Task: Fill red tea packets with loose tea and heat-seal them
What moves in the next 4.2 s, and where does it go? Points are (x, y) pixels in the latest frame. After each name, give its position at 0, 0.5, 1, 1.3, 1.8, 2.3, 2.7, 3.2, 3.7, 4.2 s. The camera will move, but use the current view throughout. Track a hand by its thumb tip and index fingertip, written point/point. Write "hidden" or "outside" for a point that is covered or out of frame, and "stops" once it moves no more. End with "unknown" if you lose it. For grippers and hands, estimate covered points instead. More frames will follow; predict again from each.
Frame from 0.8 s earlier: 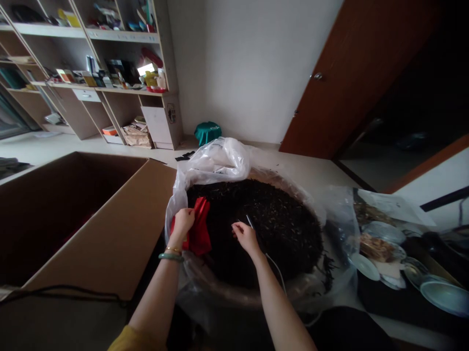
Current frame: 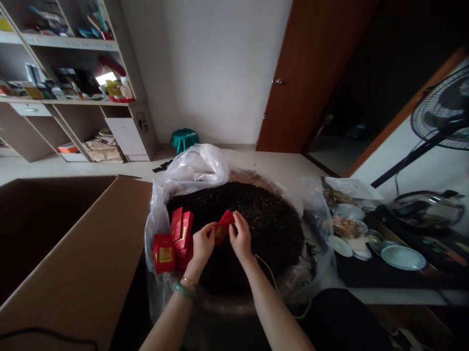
red tea packet: (223, 226) (220, 228) (224, 232) (222, 235) (221, 238) (222, 237) (223, 238) (218, 231) (213, 228) (211, 226)
left hand: (212, 228)/(217, 224) (207, 228)/(209, 224) (213, 234)/(219, 222) (219, 241)/(222, 225) (223, 245)/(224, 229) (224, 242)/(224, 230) (224, 243)/(224, 228) (220, 237)/(216, 225) (215, 232)/(211, 221) (215, 232)/(208, 221)
right hand: (232, 225)/(232, 212) (230, 225)/(228, 229) (223, 230)/(218, 230) (221, 230)/(217, 238) (226, 226)/(220, 242) (217, 231)/(220, 241) (219, 226)/(218, 240) (234, 226)/(230, 226) (219, 276)/(207, 251) (222, 263)/(213, 251)

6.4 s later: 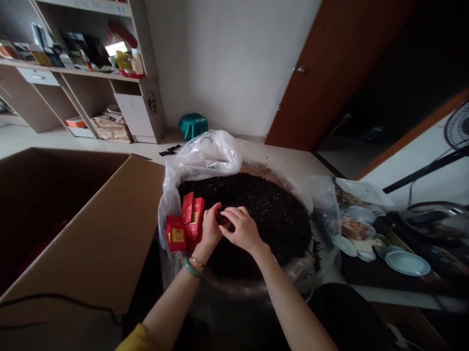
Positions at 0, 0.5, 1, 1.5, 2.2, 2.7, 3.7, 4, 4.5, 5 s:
red tea packet: (221, 218) (230, 220) (231, 233) (229, 237) (228, 236) (227, 232) (226, 231) (226, 230) (226, 237) (226, 239)
black corded handheld heat sealer: (253, 222) (253, 222) (253, 222) (253, 222) (253, 222) (253, 222) (249, 217) (246, 218) (242, 221) (241, 222)
left hand: (225, 219)/(221, 204) (237, 229)/(229, 213) (240, 229)/(235, 222) (233, 218)/(234, 221) (235, 219)/(232, 219) (232, 217)/(229, 220) (238, 223)/(234, 222) (238, 223)/(233, 222) (240, 229)/(236, 228) (240, 231)/(237, 228)
right hand: (224, 224)/(222, 214) (236, 218)/(230, 221) (232, 219)/(233, 224) (232, 222)/(231, 227) (234, 219)/(233, 221) (236, 220)/(238, 222) (242, 221)/(243, 213) (246, 229)/(246, 218) (244, 231)/(239, 218) (244, 232)/(239, 220)

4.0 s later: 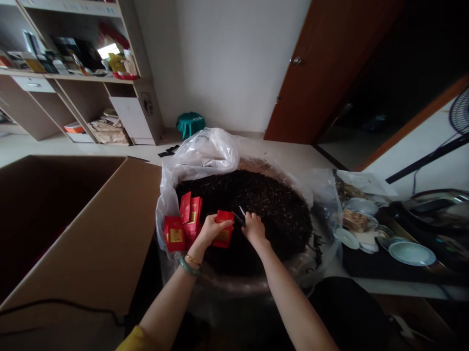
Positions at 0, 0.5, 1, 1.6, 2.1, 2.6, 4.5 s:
black corded handheld heat sealer: (243, 215) (236, 219) (235, 221) (235, 221) (248, 216) hidden (251, 221)
left hand: (235, 221)/(231, 220) (237, 227)/(234, 226) (237, 229)/(235, 226) (237, 229)/(233, 227) (233, 220)/(228, 218) (228, 213)/(225, 225) unknown
right hand: (245, 226)/(245, 215) (242, 229)/(237, 216) (242, 229)/(237, 218) (242, 228)/(236, 219) (250, 226)/(249, 213) (231, 217)/(231, 221) (203, 211)/(200, 211)

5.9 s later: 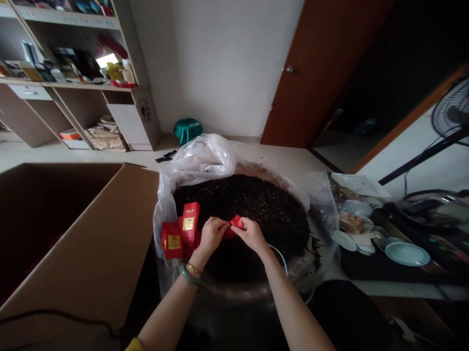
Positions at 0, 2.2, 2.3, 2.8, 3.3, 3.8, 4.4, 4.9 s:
red tea packet: (232, 227) (225, 221) (224, 220) (224, 220) (224, 219) (224, 221) (224, 221) (214, 218)
left hand: (228, 223)/(230, 225) (225, 226)/(225, 212) (225, 225)/(224, 212) (225, 225)/(223, 211) (225, 225)/(224, 212) (227, 227)/(223, 212) (228, 225)/(220, 210) (220, 217)/(207, 204)
right hand: (232, 226)/(233, 228) (231, 255)/(229, 225) (227, 264)/(223, 233) (241, 275)/(231, 238) (241, 249)/(235, 246) (229, 219)/(223, 210) (240, 212)/(233, 208) (212, 237)/(206, 219)

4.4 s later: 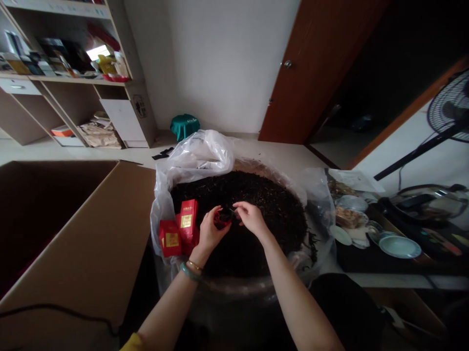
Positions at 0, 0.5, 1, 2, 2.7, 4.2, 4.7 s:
red tea packet: (222, 218) (212, 216) (212, 213) (220, 219) (220, 220) (220, 228) (230, 226)
left hand: (226, 222)/(218, 208) (218, 215)/(205, 202) (217, 214)/(206, 204) (226, 222)/(216, 205) (227, 225)/(208, 201) (216, 210)/(231, 219) (236, 230)/(235, 222)
right hand: (238, 209)/(231, 206) (210, 235)/(204, 217) (216, 239)/(209, 227) (232, 214)/(224, 208) (235, 223)/(233, 220) (225, 221)/(225, 210) (234, 213)/(235, 216)

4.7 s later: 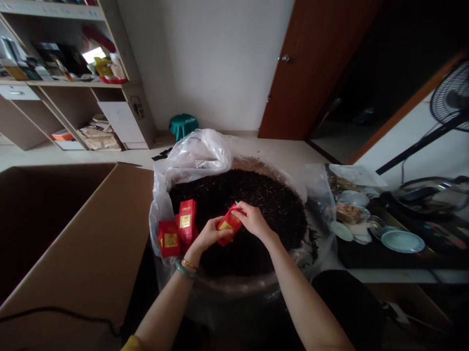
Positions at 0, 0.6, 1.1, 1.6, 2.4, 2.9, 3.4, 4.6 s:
left hand: (234, 229)/(234, 220) (235, 232)/(232, 218) (234, 230)/(232, 219) (233, 226)/(233, 217) (238, 247)/(237, 230) (237, 238)/(233, 227) (235, 235)/(230, 228) (236, 236)/(229, 228)
right hand: (233, 212)/(233, 215) (228, 219)/(230, 218) (230, 215)/(234, 221) (230, 219)/(225, 216) (244, 229)/(240, 231) (238, 216)/(236, 213) (241, 210)/(241, 208) (231, 225)/(227, 227)

